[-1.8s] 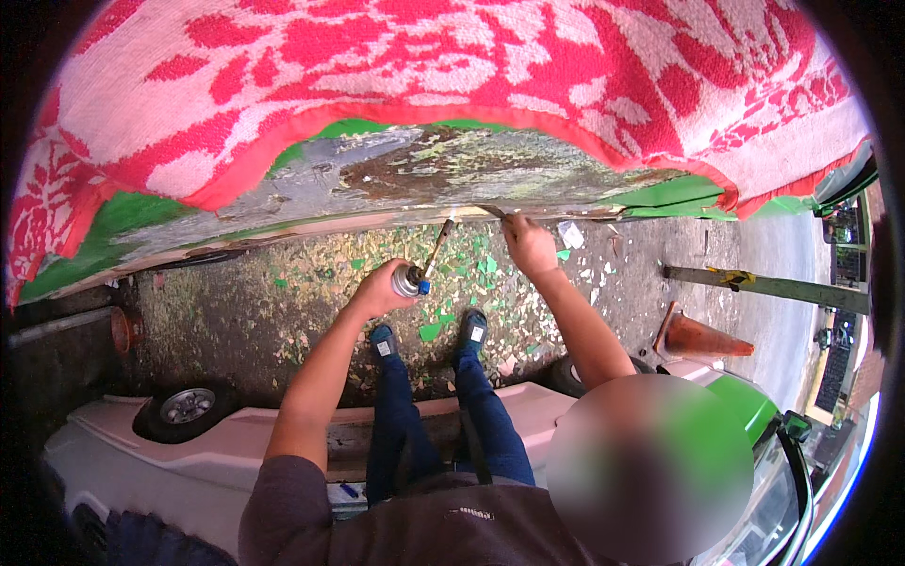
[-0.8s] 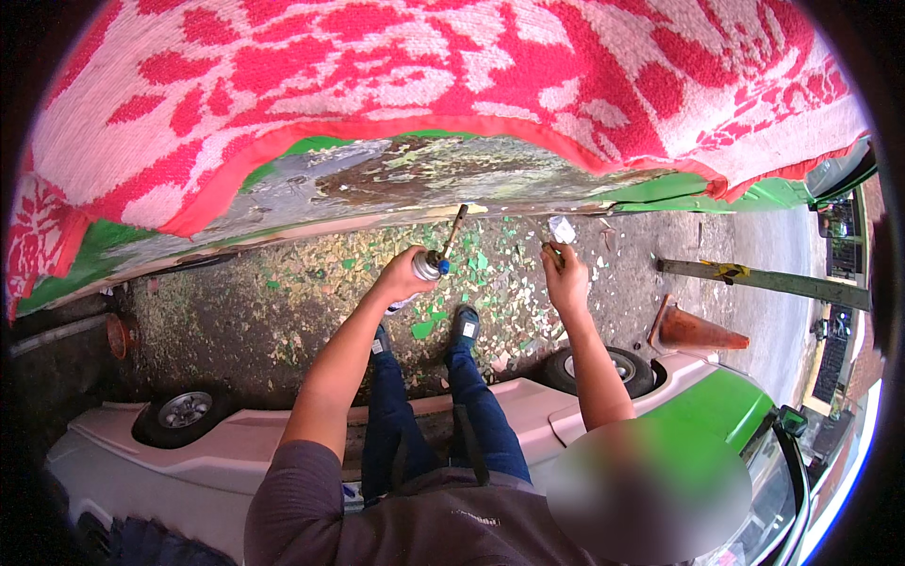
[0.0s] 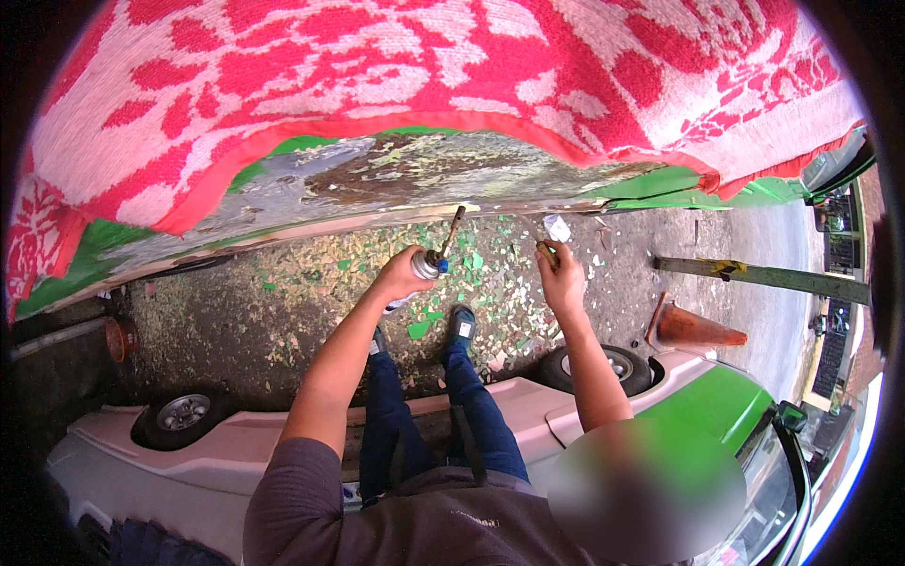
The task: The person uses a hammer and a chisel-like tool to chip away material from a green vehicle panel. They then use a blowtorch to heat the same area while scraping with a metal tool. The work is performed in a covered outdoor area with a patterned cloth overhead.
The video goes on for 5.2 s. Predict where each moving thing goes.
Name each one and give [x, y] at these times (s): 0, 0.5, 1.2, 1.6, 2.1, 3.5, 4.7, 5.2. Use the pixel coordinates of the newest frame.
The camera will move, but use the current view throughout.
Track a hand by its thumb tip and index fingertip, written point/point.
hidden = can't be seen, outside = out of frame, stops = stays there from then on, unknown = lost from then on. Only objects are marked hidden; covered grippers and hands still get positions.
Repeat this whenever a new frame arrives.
gas canister blowtorch: [428, 263] [419, 262] [393, 276] [381, 281] [380, 281] [387, 282] stops
metal scraper: [546, 249] [531, 239] [496, 221] [475, 212] stops
left hand: [433, 285]/[424, 254] [425, 285]/[417, 254] [402, 300]/[390, 263] [387, 305]/[376, 270] [389, 302]/[380, 268] [391, 306]/[385, 271] stops
right hand: [540, 254]/[548, 243] [530, 250]/[532, 234] [503, 239]/[512, 224] [482, 224]/[490, 218] [492, 225]/[499, 221] [483, 226]/[489, 223] stops

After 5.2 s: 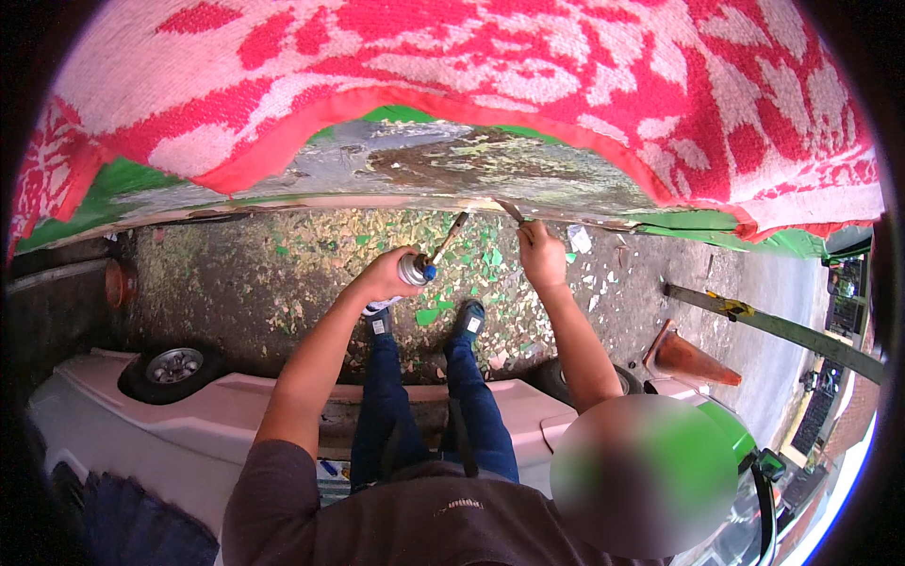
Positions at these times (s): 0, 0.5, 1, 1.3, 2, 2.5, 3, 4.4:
gas canister blowtorch: [416, 267] [399, 269] [430, 266] [439, 264] [440, 263] [441, 261] [404, 270] [397, 266]
left hand: [418, 293]/[418, 256] [404, 295]/[402, 257] [429, 292]/[430, 256] [438, 289]/[438, 254] [442, 288]/[440, 252] [446, 289]/[445, 253] [415, 295]/[409, 258] [404, 290]/[398, 254]

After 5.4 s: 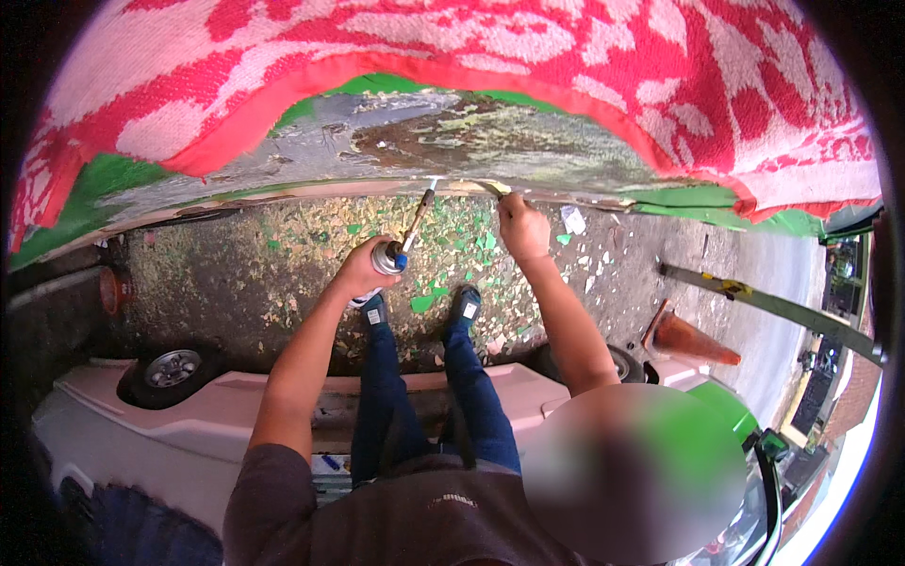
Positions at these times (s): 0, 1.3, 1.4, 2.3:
gas canister blowtorch: [390, 256] [399, 258] [403, 251] [414, 251]
metal scraper: [499, 194] [524, 195] [516, 192] [514, 195]
left hand: [398, 281]/[390, 244] [405, 281]/[400, 239] [406, 280]/[402, 239] [417, 278]/[414, 241]
right hand: [504, 208]/[508, 207] [523, 205]/[527, 204] stops

